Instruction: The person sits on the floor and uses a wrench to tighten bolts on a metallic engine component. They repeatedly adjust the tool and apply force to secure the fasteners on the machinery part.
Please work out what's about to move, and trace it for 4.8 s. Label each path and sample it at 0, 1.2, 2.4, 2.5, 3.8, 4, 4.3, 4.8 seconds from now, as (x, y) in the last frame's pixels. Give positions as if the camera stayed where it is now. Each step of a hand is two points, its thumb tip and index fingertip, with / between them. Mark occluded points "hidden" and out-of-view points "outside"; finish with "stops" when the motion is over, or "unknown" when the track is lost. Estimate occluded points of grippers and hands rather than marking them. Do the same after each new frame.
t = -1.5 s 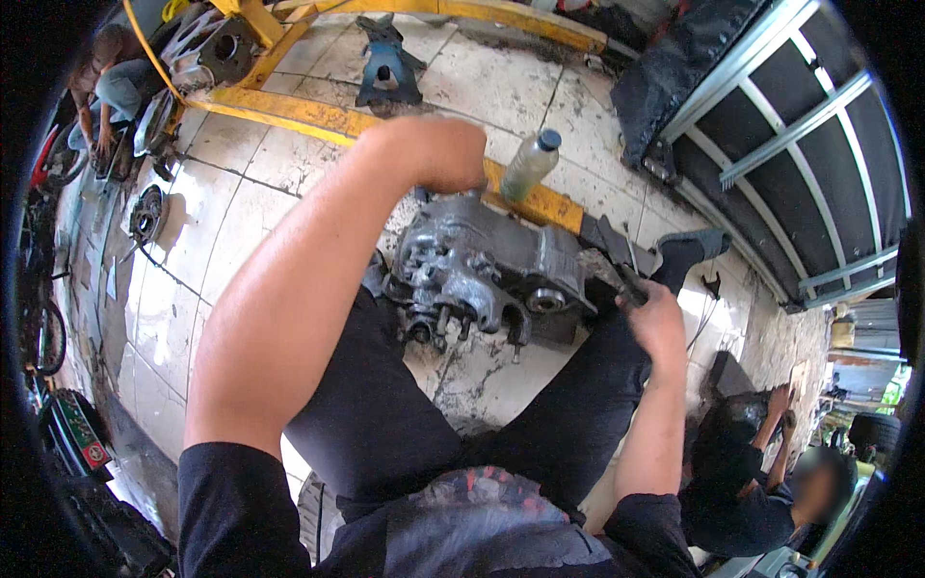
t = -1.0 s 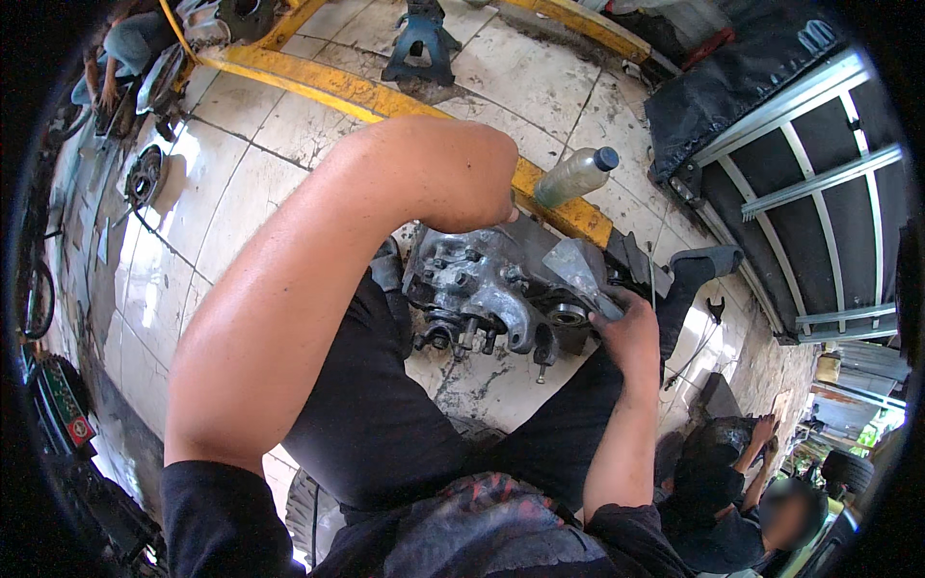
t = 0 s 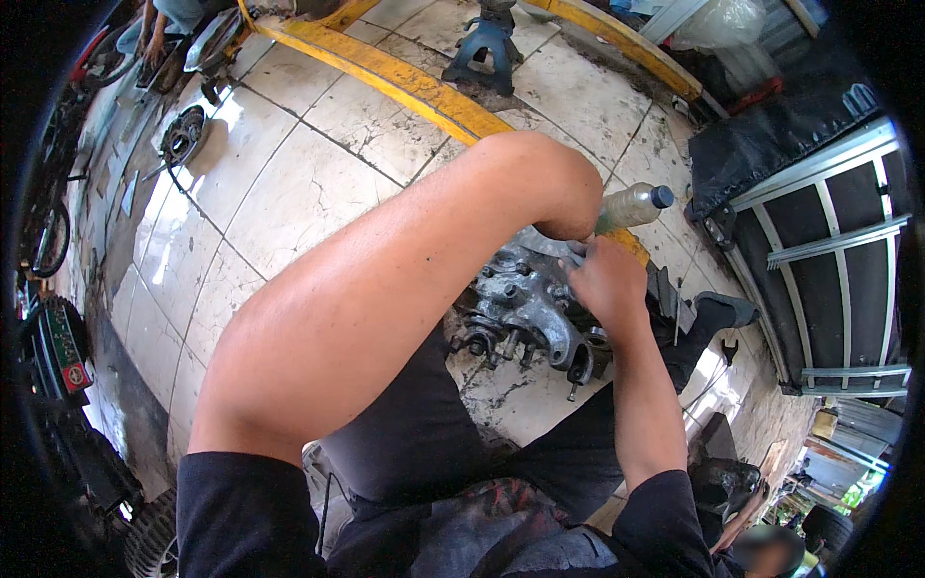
metal scraper with dark handle: (558, 250) hidden hidden hidden (611, 274) (636, 334) (586, 282) (583, 275)
left hand: (583, 246)/(551, 216) (580, 243)/(557, 217) (581, 230)/(550, 207) (588, 233)/(556, 212) (529, 145)/(517, 147) (534, 143)/(507, 144) (520, 189)/(496, 171) (507, 189)/(485, 168)
right hand: (570, 264)/(581, 257) (540, 254)/(534, 236) (483, 247)/(489, 213) (483, 232)/(497, 194) (617, 294)/(622, 282) (640, 348)/(644, 328) (591, 302)/(606, 291) (573, 289)/(586, 278)

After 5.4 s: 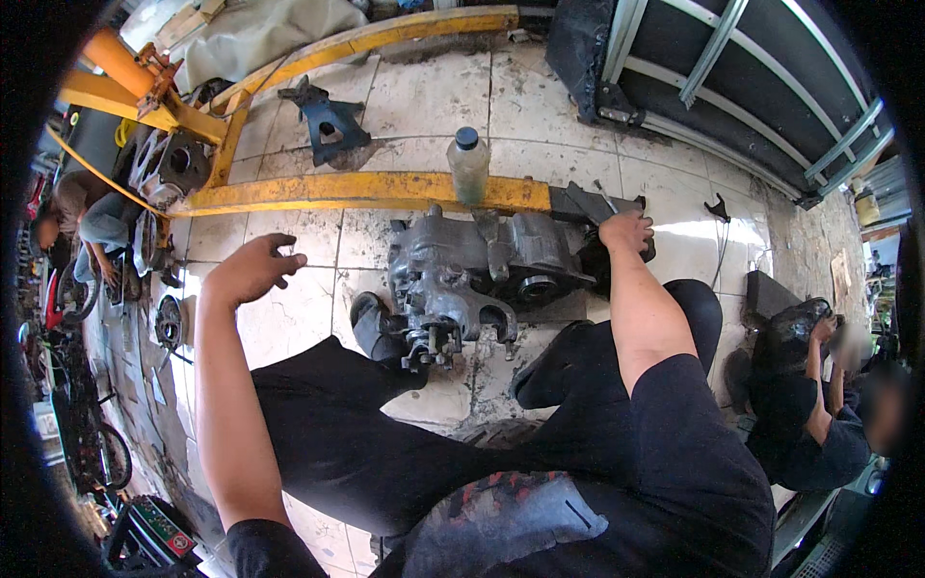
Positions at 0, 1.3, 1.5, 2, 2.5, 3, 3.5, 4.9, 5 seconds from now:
long thin metal screwdriver: (610, 204) (455, 238) (463, 210) (465, 220) (431, 223) (424, 223) (445, 246) (416, 250) (414, 249)
left hand: (303, 259)/(286, 242) (299, 250)/(286, 231) (305, 243)/(287, 232) (320, 232)/(299, 219) (322, 226)/(305, 211) (322, 225)/(305, 211) (330, 220)/(309, 208) (342, 221)/(319, 206) (341, 221)/(320, 206)
right hand: (617, 219)/(638, 215) (473, 204)/(479, 201) (468, 210)/(471, 203) (468, 214)/(469, 206) (440, 211)/(441, 208) (430, 218)/(432, 212) (441, 231)/(445, 224) (421, 234)/(418, 225) (420, 231)/(416, 216)

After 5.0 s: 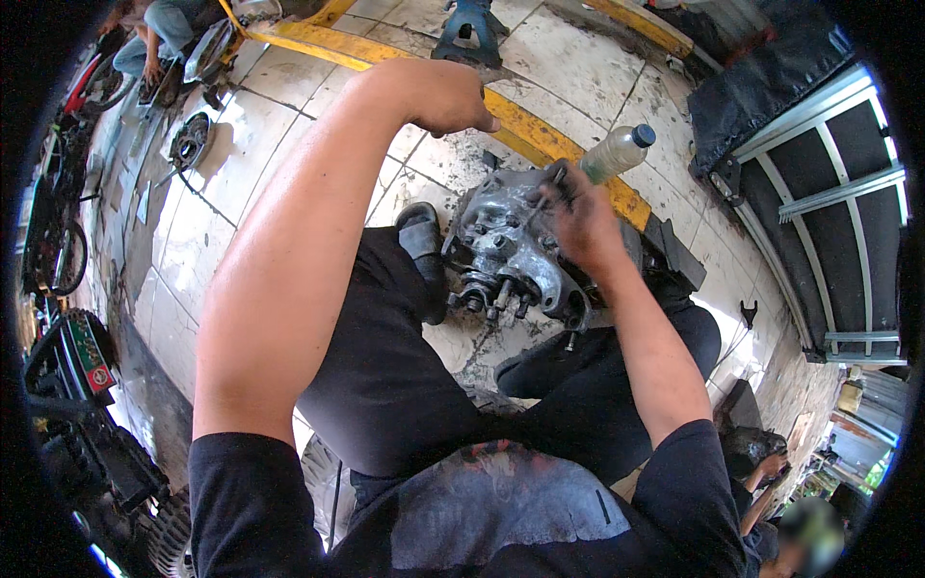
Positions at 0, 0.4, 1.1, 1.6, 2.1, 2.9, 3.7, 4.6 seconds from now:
long thin metal screwdriver: (541, 201) (541, 198) (516, 217) (518, 188) (532, 199) (551, 183) (555, 179) (554, 193)
right hand: (551, 187)/(553, 170) (537, 191)/(544, 172) (520, 208)/(516, 187) (524, 184)/(528, 166) (546, 183)/(552, 172) (549, 187)/(558, 173) (569, 173)/(574, 168) (570, 176)/(578, 166)

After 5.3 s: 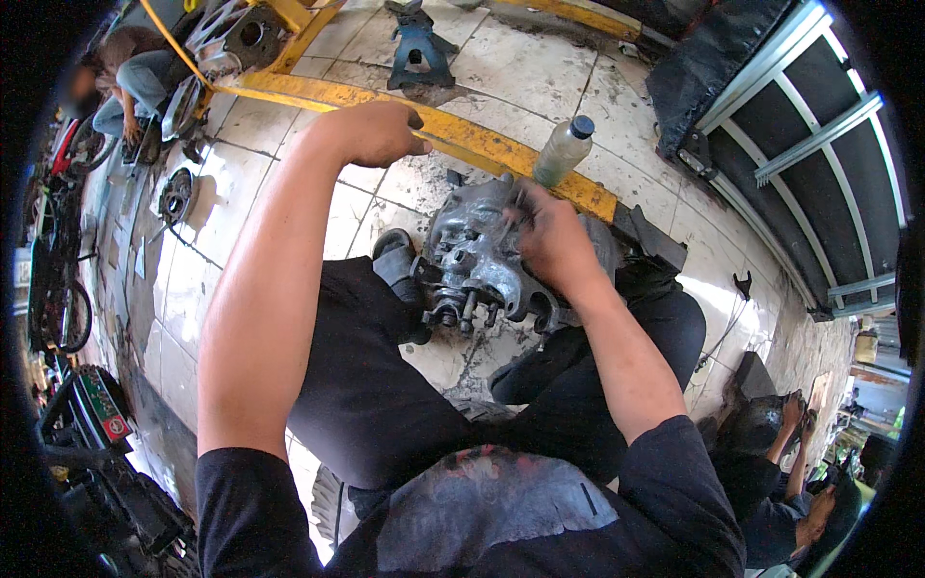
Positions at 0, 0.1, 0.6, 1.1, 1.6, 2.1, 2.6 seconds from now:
long thin metal screwdriver: (513, 212) (523, 207) (541, 208) (533, 251) (558, 240) (502, 222) (508, 227)
left hand: (427, 148)/(415, 126) (428, 149)/(415, 124) (430, 150)/(415, 123) (433, 149)/(420, 122) (414, 148)/(406, 120) (345, 181)/(340, 150) (356, 221)/(352, 173)
right hand: (528, 212)/(521, 193) (528, 207)/(525, 190) (541, 205)/(545, 195) (530, 249)/(540, 240) (553, 244)/(569, 226) (501, 215)/(508, 210) (534, 202)/(542, 197)

